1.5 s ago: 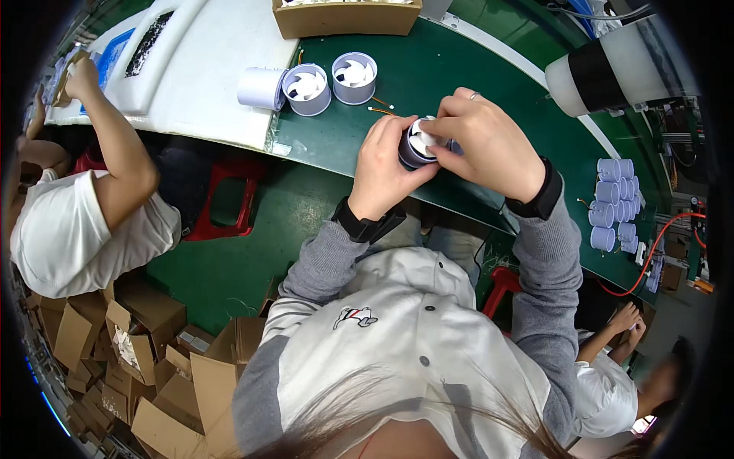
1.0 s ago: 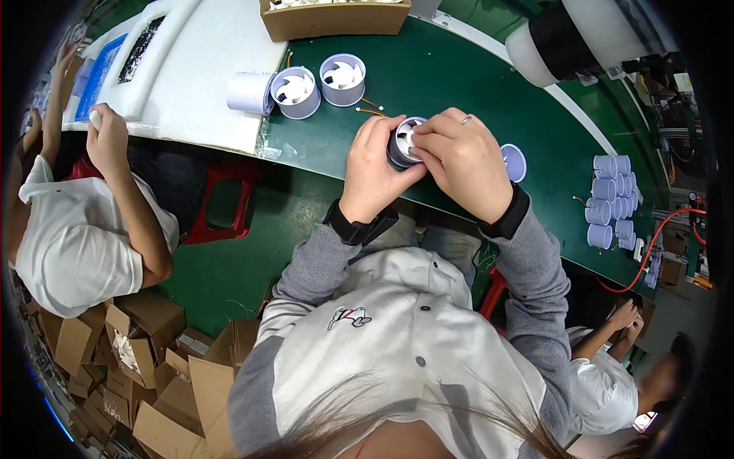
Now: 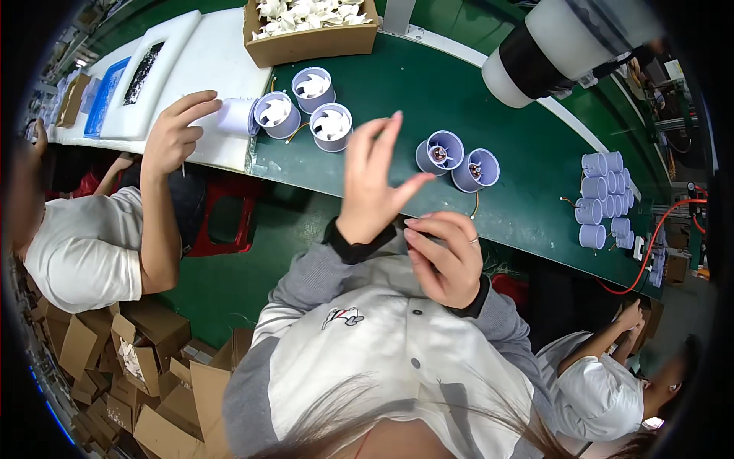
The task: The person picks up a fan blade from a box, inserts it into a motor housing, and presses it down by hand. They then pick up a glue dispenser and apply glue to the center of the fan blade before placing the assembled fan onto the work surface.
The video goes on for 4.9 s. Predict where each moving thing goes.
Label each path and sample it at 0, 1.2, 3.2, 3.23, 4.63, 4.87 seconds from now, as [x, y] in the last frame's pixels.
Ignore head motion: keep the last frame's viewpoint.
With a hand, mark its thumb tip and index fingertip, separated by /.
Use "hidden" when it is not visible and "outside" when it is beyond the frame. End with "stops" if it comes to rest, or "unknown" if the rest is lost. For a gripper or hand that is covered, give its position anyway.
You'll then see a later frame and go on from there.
lavender motor housing: [440, 153] [380, 153] [380, 154] [379, 154] [348, 140] [302, 124]
white fan blade: hidden hidden [442, 190] [441, 189] [349, 136] [302, 119]
lavender motor housing: [476, 170] [476, 170] [476, 170] [476, 170] [423, 144] [378, 141]
left hand: [417, 166]/[382, 109] [395, 171]/[372, 133] [391, 173]/[367, 136] [391, 173]/[367, 136] [366, 158]/[331, 122] [371, 148]/[322, 113]
right hand: [411, 253]/[404, 234] [342, 3]/outside [462, 203]/[448, 184] [463, 201]/[449, 181] [424, 192]/[431, 157] [448, 195]/[455, 167]

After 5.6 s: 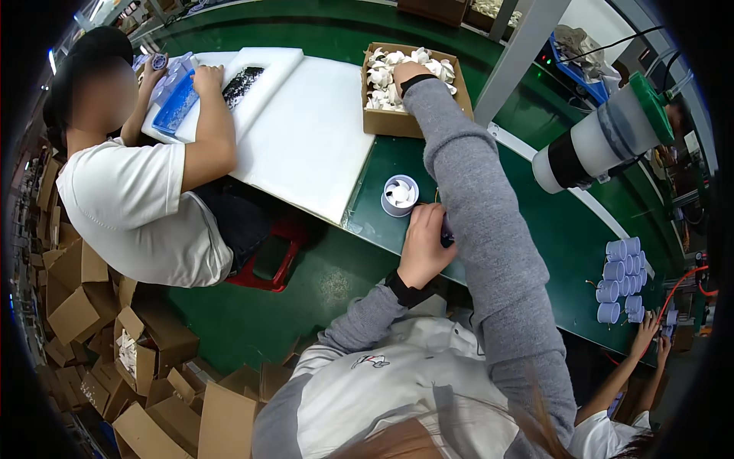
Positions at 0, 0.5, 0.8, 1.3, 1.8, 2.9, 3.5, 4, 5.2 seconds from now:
lavender motor housing: [445, 229] [451, 223] [458, 213] [456, 218] [455, 218] [454, 216] [451, 220] [459, 224] [418, 212]
white fan blade: hidden [385, 66] [475, 242] [479, 216] [458, 216] [458, 216] [456, 219] [460, 225] [422, 210]
left hand: [454, 238]/[446, 207] [457, 236]/[447, 200] [458, 235]/[446, 203] [460, 235]/[446, 201] [457, 236]/[449, 203] [451, 232]/[445, 200] [450, 238]/[444, 203] [457, 239]/[453, 202] [426, 230]/[399, 191]
right hand: [399, 77]/[398, 74] [386, 87]/[390, 71] [490, 249]/[456, 218] [483, 228]/[489, 210] [466, 230]/[466, 218] [461, 235]/[460, 216] [455, 235]/[454, 217] [467, 234]/[472, 209] [492, 270]/[506, 231]

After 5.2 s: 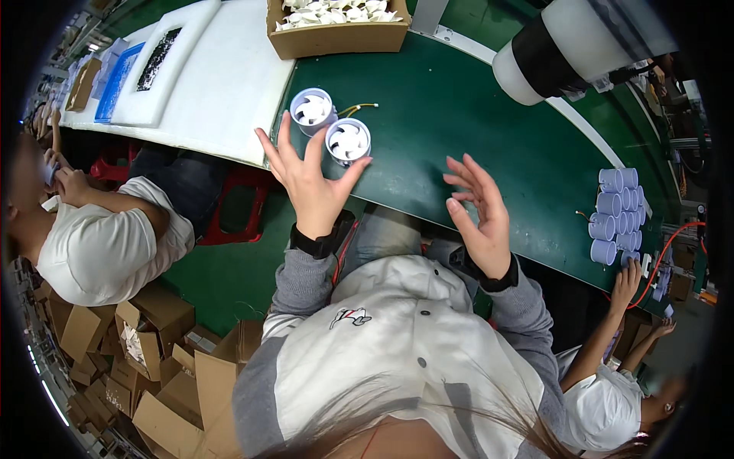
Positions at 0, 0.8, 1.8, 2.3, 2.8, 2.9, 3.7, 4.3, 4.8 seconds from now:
lavender motor housing: [313, 111] [298, 91] [298, 81] stops
white fan blade: [312, 108] [299, 86] [297, 76] stops
lavender motor housing: [347, 142] [335, 109] [334, 98] stops
white fan blade: [347, 140] [335, 105] [333, 93] stops
lavender motor housing: hidden hidden [581, 214] [541, 222] [567, 205] [562, 197] [439, 151] [444, 154] [445, 155]
lavender motor housing: hidden hidden [595, 243] [574, 241] [579, 229] [571, 227] [494, 163] stops
bunch of lavender motor housings: hidden hidden [612, 197] [579, 189] [594, 187] stops
white glue dispenser with black tape: [568, 44] [568, 44] [568, 44] [568, 44] [568, 44] [568, 44] [583, 65] [607, 117] [537, 115]
left hand: [365, 161]/[320, 122] [334, 134]/[332, 94] [604, 230]/[622, 216] [577, 219]/[590, 211] [573, 217]/[587, 198] [556, 215]/[570, 197] [441, 172]/[439, 121] [446, 175]/[442, 126] [448, 176]/[439, 132]
right hand: [451, 202]/[464, 153] [457, 222]/[474, 178] [578, 243]/[610, 241] [554, 243]/[589, 220] [561, 242]/[588, 219] [556, 243]/[576, 218] [598, 80]/[576, 27] [579, 173]/[548, 89] [514, 168]/[515, 82]

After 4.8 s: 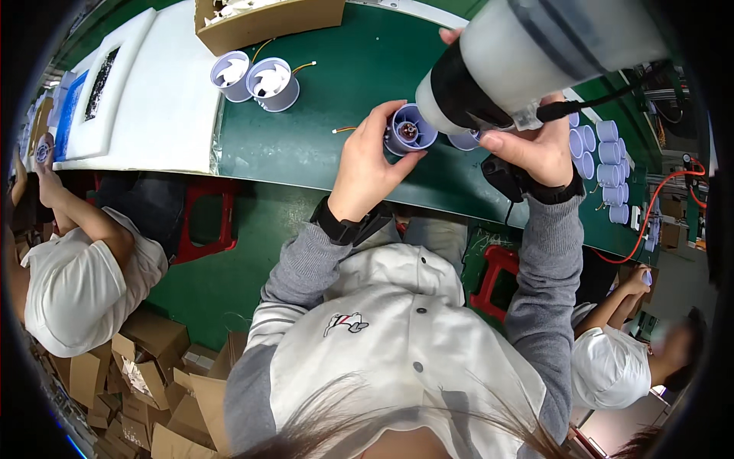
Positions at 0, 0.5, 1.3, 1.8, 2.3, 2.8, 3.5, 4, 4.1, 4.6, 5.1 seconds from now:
lavender motor housing: [411, 130] [413, 129] [414, 130] [415, 130] [416, 130] [396, 107] [389, 102] stops
lavender motor housing: [463, 139] [463, 139] [463, 139] [463, 139] [463, 139] [463, 139] [442, 138] stops
white glue dispenser with black tape: [522, 57] [491, 92] [468, 87] [467, 90] [478, 85] [502, 95] [550, 112] [509, 108] [506, 108] [502, 109] [499, 108]
right hand: [494, 134]/[481, 36] [465, 149]/[495, 61] [445, 139]/[468, 62] [445, 140]/[468, 63] [459, 137]/[482, 70] [533, 136]/[537, 53] [513, 156]/[531, 77] [470, 149]/[503, 77] [468, 151]/[502, 79] stops

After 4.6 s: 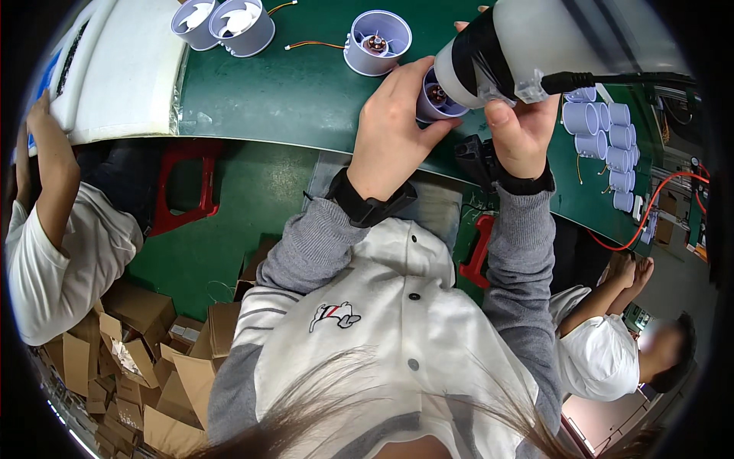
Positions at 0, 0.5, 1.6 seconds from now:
lavender motor housing: [440, 94] [441, 95] [367, 50]
white glue dispenser with black tape: [539, 44] [538, 42] [692, 166]
right hand: [471, 108]/[519, 34] [474, 103]/[520, 31] [664, 193]/[681, 163]

